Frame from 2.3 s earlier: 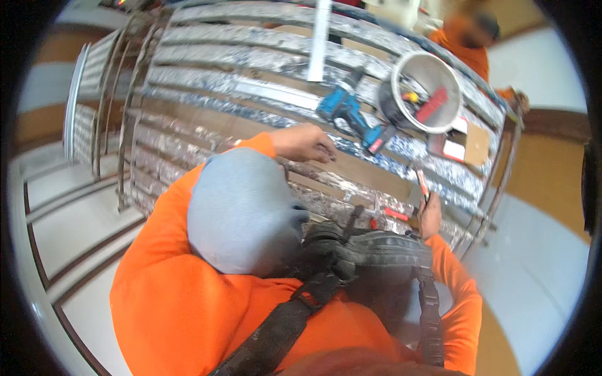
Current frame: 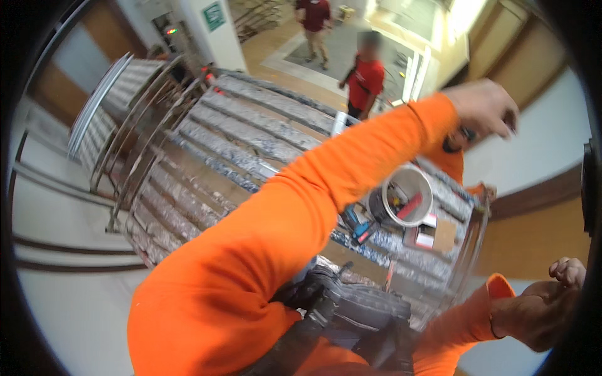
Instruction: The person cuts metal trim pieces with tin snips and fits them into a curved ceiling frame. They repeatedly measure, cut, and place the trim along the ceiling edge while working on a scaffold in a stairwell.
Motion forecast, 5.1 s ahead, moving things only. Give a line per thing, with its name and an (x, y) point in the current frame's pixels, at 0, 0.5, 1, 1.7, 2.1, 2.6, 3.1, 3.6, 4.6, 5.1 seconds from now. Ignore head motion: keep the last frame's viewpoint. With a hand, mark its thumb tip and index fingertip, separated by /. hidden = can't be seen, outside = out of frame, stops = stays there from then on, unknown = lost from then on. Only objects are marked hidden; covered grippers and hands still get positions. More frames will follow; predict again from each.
left hand: (508, 140)/(510, 130) (536, 116)/(536, 103) (564, 141)/(568, 132) (560, 192)/(561, 179) (549, 192)/(554, 181) (551, 199)/(554, 188) (557, 214)/(562, 196) (537, 182)/(538, 163) unknown

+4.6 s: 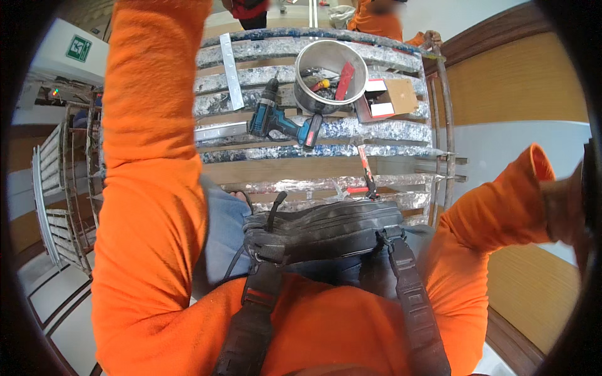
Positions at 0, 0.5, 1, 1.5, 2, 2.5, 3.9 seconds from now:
short silver metal channel: (231, 71) (231, 71) (231, 71) (231, 71) (229, 71) (206, 72) outside

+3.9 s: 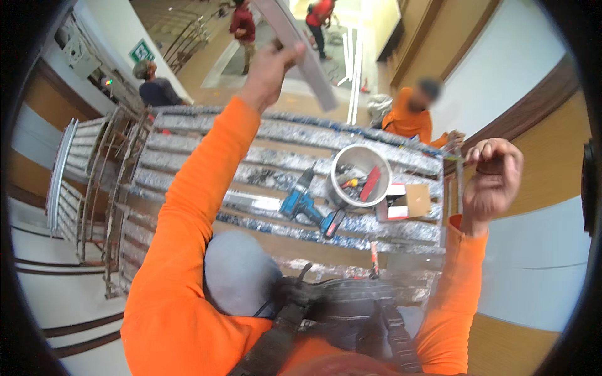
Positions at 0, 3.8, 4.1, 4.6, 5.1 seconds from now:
short silver metal channel: (296, 42) (348, 44) (363, 41) (380, 45) (399, 60)
red-handled tin snips: hidden (409, 170) (391, 180) (410, 188) (418, 186)
left hand: (301, 45)/(303, 38) outside outside outside outside
right hand: (511, 160)/(501, 146) (391, 196)/(393, 185) (374, 201)/(371, 189) (393, 214)/(387, 185) (398, 209)/(394, 174)

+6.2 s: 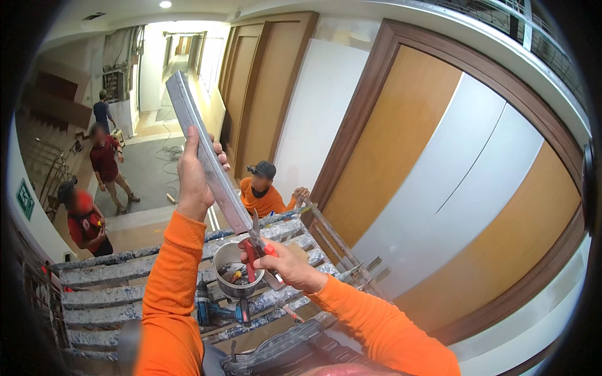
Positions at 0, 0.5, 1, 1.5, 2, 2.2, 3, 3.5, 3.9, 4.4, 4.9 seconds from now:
short silver metal channel: (207, 152) (215, 178) (225, 183) (222, 188) (223, 188) (221, 186) (214, 181) (225, 187) (227, 190) (226, 188) (215, 186)
red-handled tin snips: (256, 243) (253, 241) (259, 242) (257, 248) (257, 247) (255, 245) (252, 245) (253, 243) (254, 243) (254, 242) (242, 244)
left hand: (187, 130)/(208, 139) (182, 127)/(202, 138) (184, 123)/(207, 137) (175, 120)/(201, 134) (175, 119)/(202, 134) (177, 119)/(203, 133) (172, 119)/(194, 123) (180, 123)/(202, 127) (173, 122)/(201, 122) (167, 121)/(196, 120) (156, 119)/(186, 115)
right hand: (255, 266)/(241, 247) (250, 263)/(238, 247) (256, 262)/(244, 254) (249, 263)/(247, 264) (247, 259)/(250, 266) (247, 257)/(250, 267) (245, 261)/(240, 253) (246, 259)/(240, 253) (248, 259)/(246, 260) (244, 256)/(247, 263) (237, 265)/(239, 262)

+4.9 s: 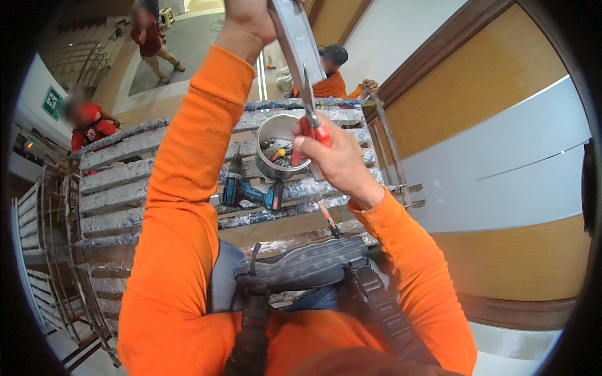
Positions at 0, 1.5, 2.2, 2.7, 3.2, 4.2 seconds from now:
short silver metal channel: (296, 38) (283, 40) (285, 46) (279, 55) (302, 76) (288, 46)
red-handled tin snips: (312, 118) (332, 107) (330, 116) (322, 132) (331, 147) (329, 100)
left hand: outside outside outside outside (365, 28)/(366, 23) outside
right hand: (298, 143)/(300, 140) (339, 128)/(352, 103) (336, 133)/(342, 108) (329, 152)/(336, 135) (343, 164)/(342, 150) (348, 108)/(360, 96)

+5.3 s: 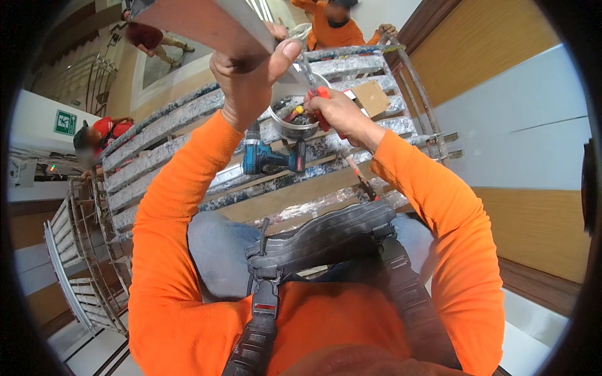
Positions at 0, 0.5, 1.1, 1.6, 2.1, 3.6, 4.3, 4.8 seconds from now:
short silver metal channel: (230, 33) (229, 53) (174, 73) (174, 65) (178, 56) (217, 83) (207, 76) (204, 71)
red-handled tin snips: (315, 89) (322, 93) (291, 117) (292, 104) (291, 90) (318, 120) (294, 120) (298, 109)
left hand: (281, 43)/(278, 38) (218, 30)/(231, 37) (106, 66)/(135, 60) (107, 63)/(137, 57) (107, 61)/(142, 53) (169, 77)/(196, 74) (134, 66)/(163, 57) (128, 67)/(158, 58)
right hand: (306, 107)/(307, 108) (314, 106)/(314, 108) (291, 134)/(294, 115) (284, 126)/(291, 119) (277, 116)/(283, 114) (312, 135)/(317, 136) (288, 135)/(299, 130) (295, 123)/(308, 121)

